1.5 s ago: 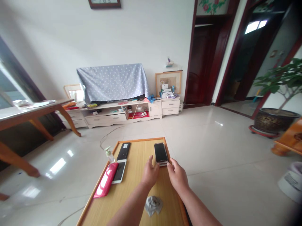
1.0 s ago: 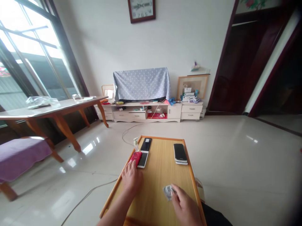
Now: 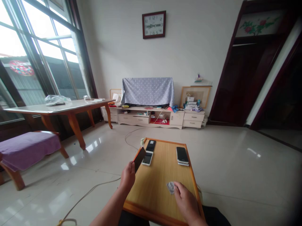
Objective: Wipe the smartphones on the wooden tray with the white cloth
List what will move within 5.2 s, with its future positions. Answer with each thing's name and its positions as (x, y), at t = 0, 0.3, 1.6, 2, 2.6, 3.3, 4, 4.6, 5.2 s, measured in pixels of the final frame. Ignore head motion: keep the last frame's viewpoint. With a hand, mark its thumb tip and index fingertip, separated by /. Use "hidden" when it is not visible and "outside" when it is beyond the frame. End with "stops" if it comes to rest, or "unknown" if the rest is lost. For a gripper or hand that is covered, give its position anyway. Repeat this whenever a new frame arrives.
red-backed smartphone: (139, 160) (148, 177) hidden hidden hidden (163, 194) stops
small white cloth: (171, 187) (172, 188) (172, 192) (172, 191) (167, 192) (174, 190) (166, 192) (163, 194) (162, 195)
left hand: (135, 163)/(137, 164) (143, 175)/(145, 180) unknown
right hand: (176, 188)/(173, 184) (175, 188)/(174, 183) (180, 197)/(175, 193) (181, 197)/(176, 192) (163, 209)/(161, 199) (172, 202)/(172, 191) (164, 205)/(161, 196) (162, 204)/(157, 200) (161, 208)/(157, 201)

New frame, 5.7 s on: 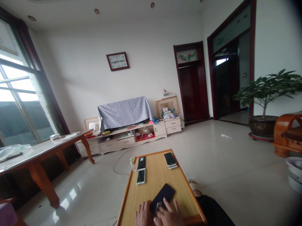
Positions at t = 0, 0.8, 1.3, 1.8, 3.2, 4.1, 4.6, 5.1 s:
small white cloth: (158, 207) (168, 191) (164, 195) (154, 204) (163, 187) (161, 192) (166, 188) (156, 200)
right hand: (158, 216)/(154, 213) (167, 197)/(164, 194) (163, 201)/(159, 201) (154, 212)/(149, 208) (161, 191)/(158, 190) (160, 198)/(158, 193) (166, 193)/(164, 188) (154, 208)/(151, 201)

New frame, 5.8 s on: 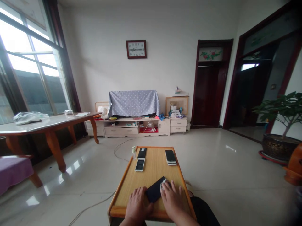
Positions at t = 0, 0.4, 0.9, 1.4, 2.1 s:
left hand: (149, 205)/(148, 191) (150, 205)/(148, 192) (148, 204)/(147, 191) (152, 202)/(149, 188) (153, 200)/(150, 188)

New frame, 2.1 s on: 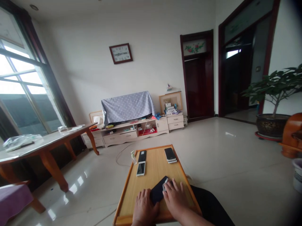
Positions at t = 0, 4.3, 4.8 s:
red-backed smartphone: (159, 190) (154, 172) (153, 172)
left hand: (156, 205)/(152, 193) (150, 183)/(147, 176) (150, 183)/(147, 176)

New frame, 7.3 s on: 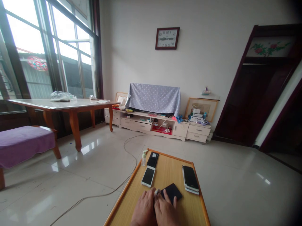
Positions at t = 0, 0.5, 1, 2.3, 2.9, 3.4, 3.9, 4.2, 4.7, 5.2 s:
small white cloth: (157, 193) (173, 189) (175, 199) (173, 185) (174, 186) (173, 188) (170, 191) (166, 194) (175, 193) (178, 195)
right hand: (158, 199)/(154, 194) (172, 196)/(171, 190) (172, 207)/(171, 200) (170, 192)/(170, 185) (171, 193)/(170, 187) (171, 196)/(170, 189) (169, 199)/(166, 193) (164, 202)/(162, 196) (170, 201)/(169, 195) (176, 205)/(174, 198)

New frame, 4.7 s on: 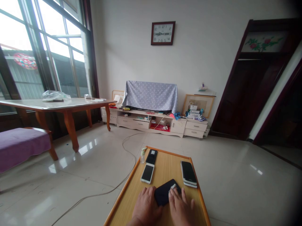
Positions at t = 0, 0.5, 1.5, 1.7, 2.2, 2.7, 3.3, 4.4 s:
small white cloth: (173, 188) (177, 190) (169, 193) (178, 189) (180, 189) (178, 191) (172, 188) (173, 183)
right hand: (169, 196)/(168, 191) (175, 200)/(173, 192) (167, 202)/(166, 195) (175, 198)/(174, 191) (177, 197)/(178, 190) (173, 201)/(174, 193) (166, 196)/(167, 191) (169, 188)/(170, 185)

